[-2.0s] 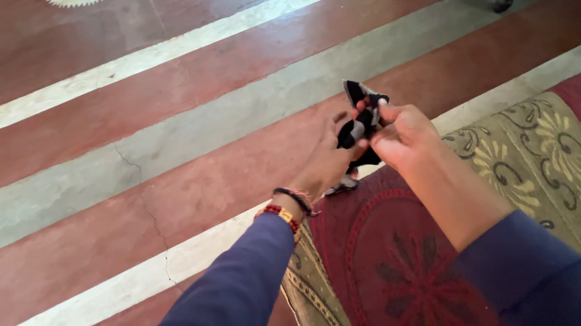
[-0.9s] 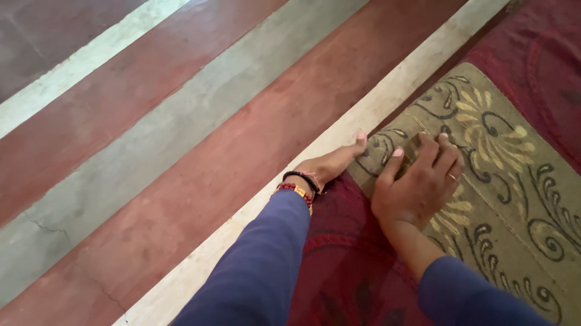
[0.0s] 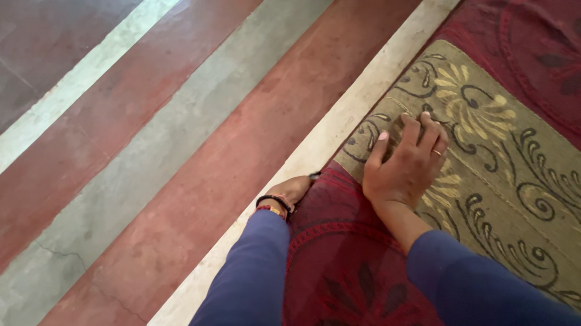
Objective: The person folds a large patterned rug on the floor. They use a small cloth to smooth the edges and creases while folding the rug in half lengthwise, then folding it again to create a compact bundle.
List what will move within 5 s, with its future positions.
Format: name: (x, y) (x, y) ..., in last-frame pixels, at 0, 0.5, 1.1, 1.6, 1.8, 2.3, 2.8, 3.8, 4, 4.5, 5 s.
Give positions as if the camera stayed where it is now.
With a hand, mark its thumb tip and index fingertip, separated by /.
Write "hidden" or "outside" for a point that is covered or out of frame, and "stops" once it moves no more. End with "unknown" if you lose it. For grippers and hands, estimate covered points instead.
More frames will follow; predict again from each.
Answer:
black and grey striped cloth: (314, 177) (313, 171) (366, 109) (363, 120) (359, 121) (349, 113) (350, 113) (348, 113) (351, 112) (354, 114) (390, 72)
left hand: (313, 173)/(311, 180) (316, 162)/(310, 175) (360, 125)/(361, 130) (383, 102)/(363, 125) (384, 105)/(359, 130) (377, 104)/(354, 125) (378, 104)/(354, 125) (375, 105)/(351, 125) (375, 106)/(351, 122) (371, 93)/(360, 127) (402, 53)/(398, 88)
right hand: (383, 135)/(402, 117) (385, 135)/(403, 116) (383, 134)/(404, 114) (386, 135)/(409, 110) (386, 137)/(406, 113) (386, 136)/(406, 114) (387, 134)/(407, 112) (387, 134)/(409, 112) (389, 133)/(410, 111) (462, 98)/(489, 91) (437, 84)/(546, 90)

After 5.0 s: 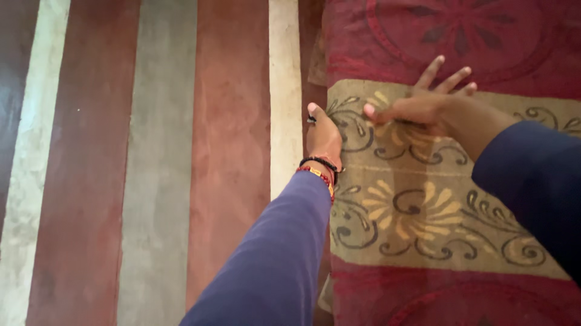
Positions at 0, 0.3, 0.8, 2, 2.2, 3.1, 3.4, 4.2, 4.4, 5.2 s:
black and grey striped cloth: (310, 120) (316, 72) (319, 64) (324, 125) (324, 123) hidden hidden (324, 128) (323, 127) hidden
left hand: (310, 104)/(325, 123) (320, 59)/(325, 92) (383, 52)/(333, 72) (377, 54)/(362, 88) (375, 53)/(371, 85) (374, 56)/(345, 90) (373, 57)/(341, 93) (373, 58)/(349, 91) (373, 58)/(348, 91) (373, 58)/(355, 87)

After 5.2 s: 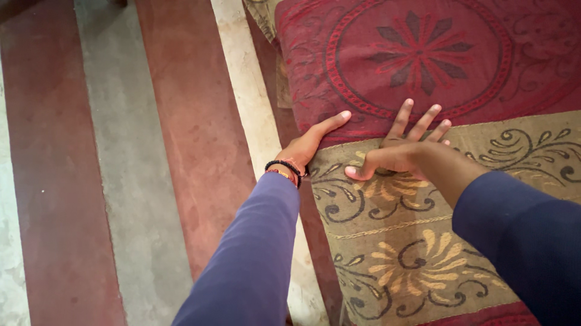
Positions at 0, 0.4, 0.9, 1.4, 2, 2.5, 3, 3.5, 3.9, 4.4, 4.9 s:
black and grey striped cloth: hidden hidden (296, 137) hidden hidden (275, 73) hidden hidden hidden outside outside
left hand: (344, 117)/(329, 132) (346, 115)/(333, 130) (344, 116)/(328, 127) (343, 118)/(309, 136) (334, 84)/(320, 98) (304, 32)/(315, 50) (318, 15)/(297, 54) (318, 12)/(305, 42) outside outside outside
right hand: (347, 175)/(413, 102) (347, 175)/(415, 104) (347, 172)/(418, 101) (349, 174)/(415, 104) (314, 57)/(380, 8) (311, 64)/(384, 2) (311, 64)/(384, 2) (311, 63)/(384, 5) outside outside outside

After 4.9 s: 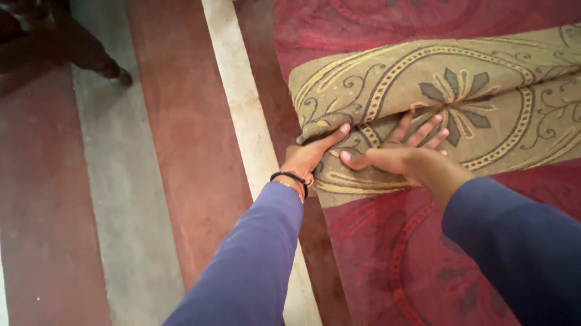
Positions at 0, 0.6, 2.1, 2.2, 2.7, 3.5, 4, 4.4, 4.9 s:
black and grey striped cloth: (311, 140) (302, 182) hidden hidden (274, 154) (288, 103) (286, 60) (281, 47) (279, 40)
left hand: (344, 130)/(326, 138) (338, 134)/(322, 143) (337, 134)/(311, 149) (337, 136)/(305, 151) (299, 145)/(278, 153) (278, 68)/(294, 90) (302, 9)/(288, 23) (318, 43)/(289, 62) (309, 43)/(285, 59)
right hand: (339, 160)/(417, 115) (338, 161)/(418, 113) (339, 162)/(416, 115) (340, 160)/(416, 114) (347, 155)/(415, 114) (315, 48)/(383, 10) (313, 55)/(386, 11) (334, 46)/(382, 16) (317, 55)/(378, 21)

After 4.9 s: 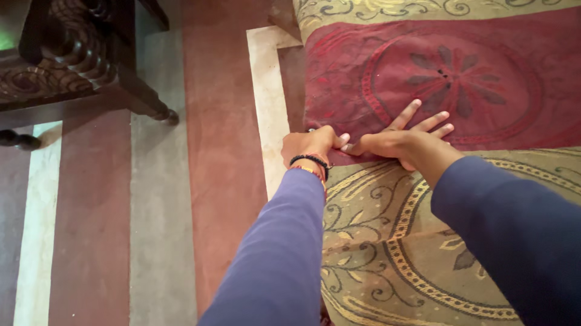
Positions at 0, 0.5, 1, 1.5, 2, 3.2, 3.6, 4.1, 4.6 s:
black and grey striped cloth: (311, 130) (311, 129) (312, 127) (312, 148) (313, 167) (308, 129) (309, 125) (294, 133) (298, 65)
left hand: (342, 139)/(316, 145) (340, 140)/(308, 144) (340, 140)/(310, 142) (338, 139)/(310, 144) (337, 139)/(324, 146) (339, 139)/(307, 144) (338, 137)/(313, 141) (315, 105)/(315, 114) (308, 62)/(312, 79)
right hand: (352, 134)/(422, 105) (350, 136)/(418, 107) (345, 146)/(417, 108) (346, 142)/(415, 113) (346, 147)/(417, 109) (347, 148)/(424, 100) (344, 128)/(410, 50) (343, 67)/(418, 38) (341, 74)/(416, 39)

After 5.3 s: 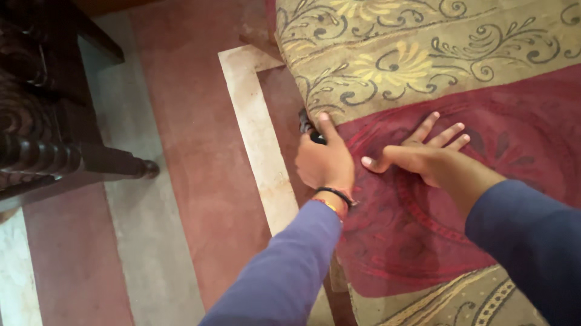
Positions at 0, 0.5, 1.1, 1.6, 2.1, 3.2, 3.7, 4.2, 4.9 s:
black and grey striped cloth: (310, 129) (299, 146) (303, 126) (300, 125) (300, 119) (307, 107) (302, 124) (313, 104) (276, 58)
left hand: (322, 115)/(320, 135) (376, 120)/(310, 113) (364, 126)/(310, 103) (341, 111)/(310, 100) (337, 106)/(318, 104) (326, 110)/(308, 105) (312, 105)/(301, 105) (292, 66)/(304, 88) (315, 11)/(292, 42)
right hand: (370, 166)/(442, 115) (368, 167)/(441, 115) (367, 163)/(444, 115) (365, 165)/(445, 113) (364, 165)/(444, 114) (333, 85)/(410, 37) (331, 87)/(410, 38) (328, 87)/(412, 33) (335, 94)/(410, 35)

